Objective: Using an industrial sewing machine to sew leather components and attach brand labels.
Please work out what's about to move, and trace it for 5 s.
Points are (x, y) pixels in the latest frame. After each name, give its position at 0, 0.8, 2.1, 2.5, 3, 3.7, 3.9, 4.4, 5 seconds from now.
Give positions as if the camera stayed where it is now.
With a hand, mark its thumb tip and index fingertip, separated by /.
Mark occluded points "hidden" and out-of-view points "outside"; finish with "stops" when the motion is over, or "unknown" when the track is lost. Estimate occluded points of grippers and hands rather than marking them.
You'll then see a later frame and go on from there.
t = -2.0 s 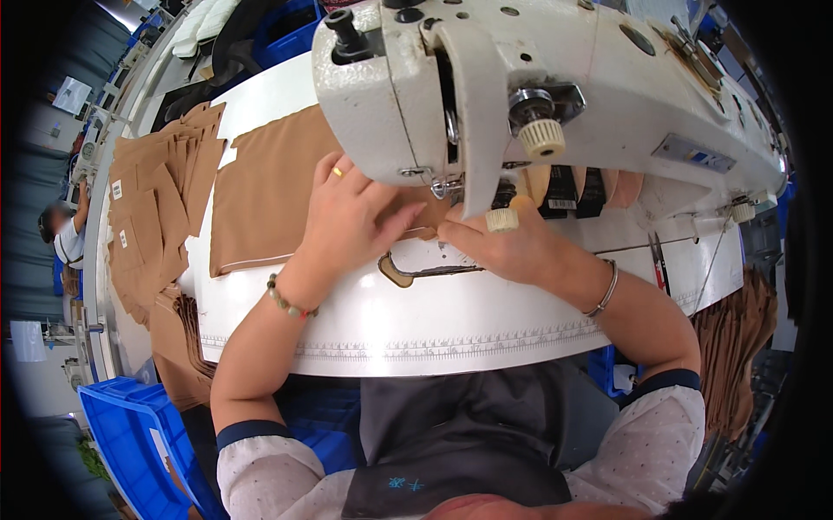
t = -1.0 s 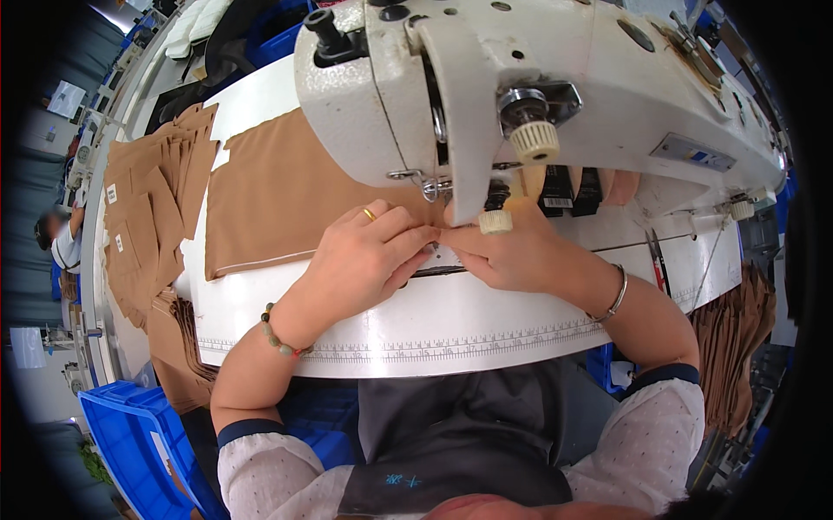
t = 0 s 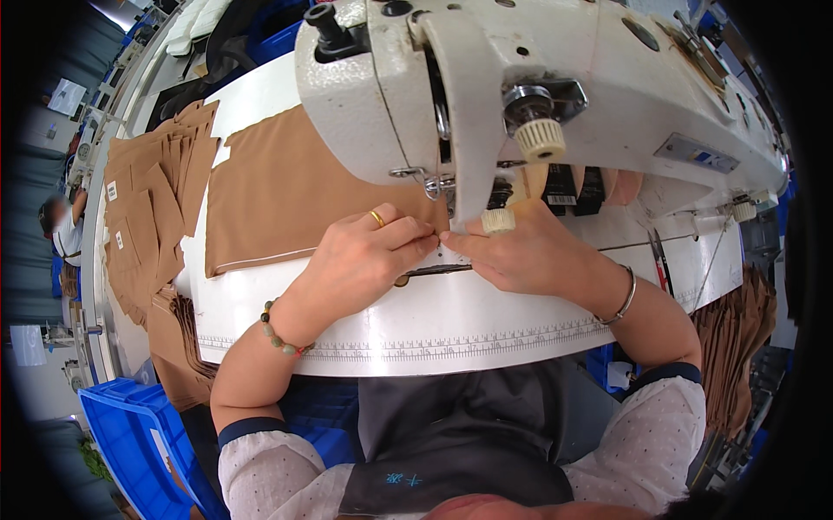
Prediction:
brown sewn fabric pouch: (297, 190) (280, 178) (272, 358) (391, 342) (402, 402) (392, 426) (355, 428) (338, 286) (352, 264)
left hand: (408, 258)/(430, 240) (392, 207)/(424, 193) (134, 352)/(115, 374) (319, 318)/(306, 300) (395, 366)/(360, 360) (362, 349)/(367, 350) (318, 349)/(323, 347) (379, 218)/(377, 205) (417, 199)/(414, 178)
right hand: (471, 253)/(472, 249) (464, 227)/(465, 223) (469, 345)/(435, 322) (472, 393)/(443, 375) (447, 364)/(472, 334) (470, 401)/(437, 391) (422, 430)/(392, 421) (411, 316)/(422, 313) (445, 300)/(453, 295)

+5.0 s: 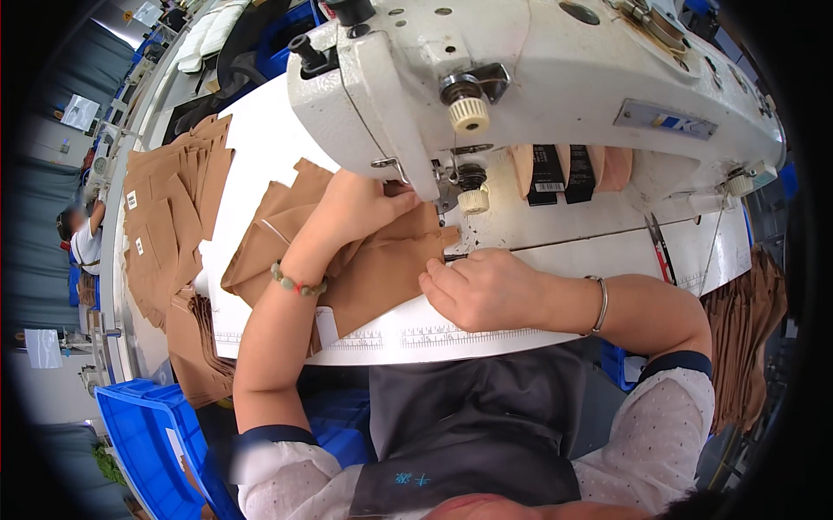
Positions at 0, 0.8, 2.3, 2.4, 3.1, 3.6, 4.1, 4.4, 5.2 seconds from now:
brown sewn fabric pouch: (358, 260) (359, 250) (313, 221) (313, 216) (294, 196) (314, 195) (260, 179) (301, 214) (340, 308)
left hand: (417, 198)/(414, 178) (418, 183)/(421, 158) (407, 246)/(430, 213) (407, 235)/(428, 204) (394, 197)/(398, 197) (240, 158)/(232, 156) (277, 274)/(265, 264) (366, 251)/(351, 243) (336, 308)/(329, 315)
right hand: (446, 292)/(454, 287) (453, 274)/(439, 261) (457, 272)/(457, 260) (456, 261)/(452, 249) (451, 240)/(447, 228) (446, 242)/(434, 224) (455, 235)/(444, 223) (453, 229)/(441, 215) (396, 324)/(401, 318)

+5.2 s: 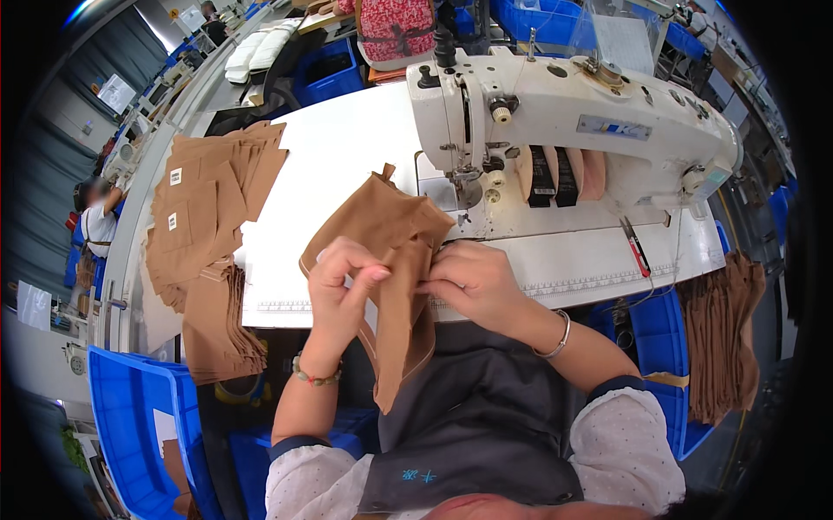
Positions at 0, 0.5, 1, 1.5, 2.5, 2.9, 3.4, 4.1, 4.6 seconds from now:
brown sewn fabric pouch: (388, 266) (405, 279) (413, 284) (256, 232) (386, 254) (388, 245) (388, 240) (354, 231) (350, 229)
left hand: (386, 265)/(377, 272) (374, 271)/(352, 239) (380, 266)/(380, 267) (242, 157)/(250, 151) (441, 213)/(439, 204) (449, 195)/(442, 175) (444, 191)/(446, 170) (436, 234)/(445, 220) (446, 241)/(456, 214)
right hand: (430, 285)/(436, 278) (457, 301)/(460, 285) (463, 283)/(462, 270) (341, 289)/(323, 268) (460, 284)/(455, 267) (471, 266)/(458, 250) (470, 258)/(458, 245) (467, 263)/(469, 255) (471, 261)/(465, 245)

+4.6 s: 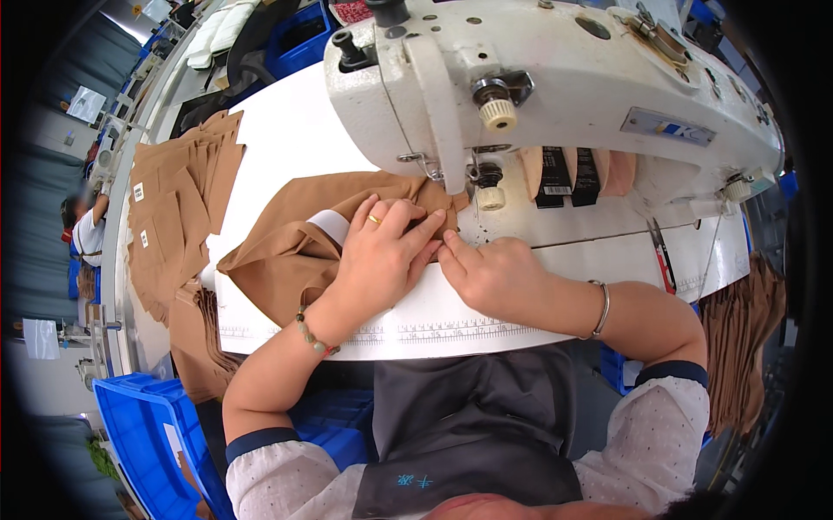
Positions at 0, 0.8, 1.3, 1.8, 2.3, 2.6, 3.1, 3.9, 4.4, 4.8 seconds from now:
brown sewn fabric pouch: (312, 243) (299, 216) (298, 217) (284, 265) (307, 258) (336, 267) (405, 292) (396, 284) (391, 291) (416, 307)
left hand: (431, 246)/(441, 214) (427, 185)/(411, 186) (426, 185)/(410, 188) (387, 236)/(391, 208) (254, 282)/(234, 264) (257, 266)/(240, 239) (326, 272)/(317, 257) (300, 286)/(304, 305) (231, 288)/(239, 284) (310, 290)/(279, 270)
right hand: (462, 269)/(455, 250) (457, 238)/(457, 229) (461, 240)/(455, 225) (456, 242)/(451, 233) (401, 273)/(384, 263) (447, 285)/(426, 274) (513, 254)/(529, 219) (511, 269)/(523, 238) (586, 270)/(599, 245) (547, 316)/(561, 303)

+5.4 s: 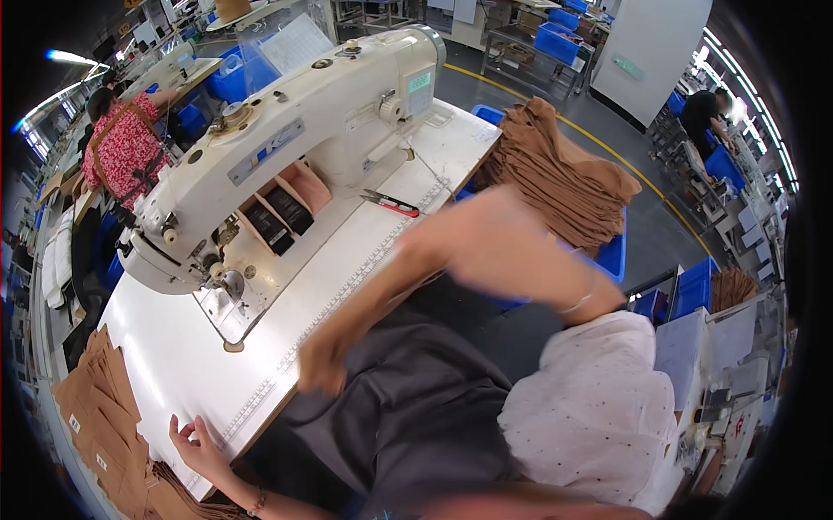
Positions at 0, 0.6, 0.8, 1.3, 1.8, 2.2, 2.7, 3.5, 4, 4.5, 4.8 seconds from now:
brown sewn fabric pouch: (371, 299) (582, 163) (575, 159) (544, 158) stops
brown pocket panel with white brand label: (107, 461) (107, 461) (107, 461) (107, 461) (107, 461) (112, 460) (159, 431) (184, 424) (202, 349) (228, 344) (236, 345)
brown panel with white stitch line: outside outside outside outside outside outside outside (163, 511) (204, 416) (215, 413) (222, 402)
left hand: (194, 419)/(171, 415) (191, 417)/(172, 416) (189, 420)/(171, 419) (195, 422)/(179, 421) (181, 422)/(168, 418) (132, 455)/(131, 460) (234, 390)/(228, 386) (134, 495)/(138, 489) (211, 359)/(194, 353) (223, 359)/(214, 352) (228, 341)/(221, 336)
right hand: (444, 251)/(409, 239) (552, 201)/(550, 171) (552, 185)/(552, 164) (512, 155)/(522, 137) (564, 126)/(572, 114) (460, 166)/(452, 154) (293, 375)/(259, 362) (278, 394)/(243, 371) (276, 403)/(245, 377) (292, 415)/(259, 391) (301, 418)/(263, 394)

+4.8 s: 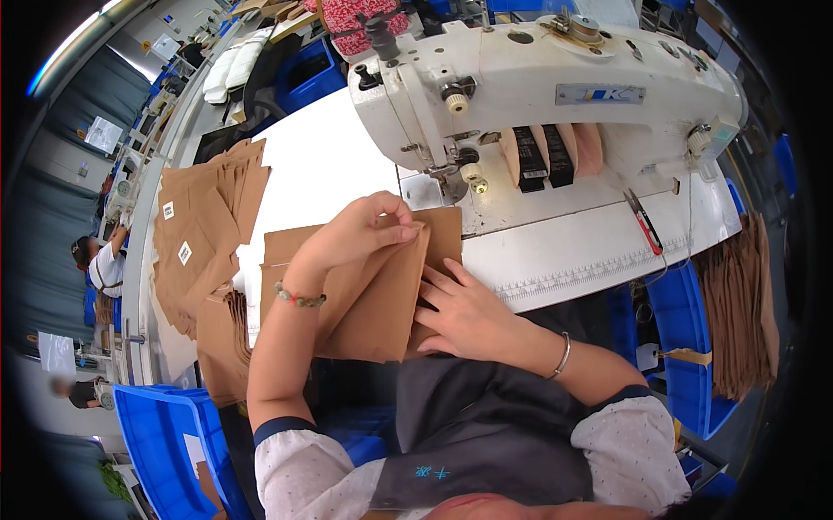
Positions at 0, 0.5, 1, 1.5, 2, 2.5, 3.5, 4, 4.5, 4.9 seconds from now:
brown pocket panel with white brand label: (432, 253) (317, 311) (418, 312) (376, 282) (367, 284) (365, 286) (357, 297) (351, 299) (349, 300) (341, 304)
brown panel with white stitch line: (371, 296) (410, 329) (437, 355) (416, 342) (443, 337) (444, 335) (443, 349) (445, 352) (443, 353) (437, 360)
left hand: (410, 233)/(405, 224) (432, 261)/(419, 254) (364, 341)/(358, 314) (368, 254)/(360, 244) (457, 263)/(463, 254) (451, 258)/(450, 255) (453, 278)/(448, 276) (451, 284)/(445, 280) (450, 278)/(447, 272) (450, 290)/(448, 284)
right hand: (423, 348)/(408, 305) (466, 286)/(487, 247) (504, 280)/(506, 253) (476, 257)/(479, 232) (476, 261)/(481, 234) (472, 275)/(477, 249) (472, 275)/(464, 275) (474, 279)/(466, 278) (465, 284)/(468, 282) (466, 289)/(468, 284)

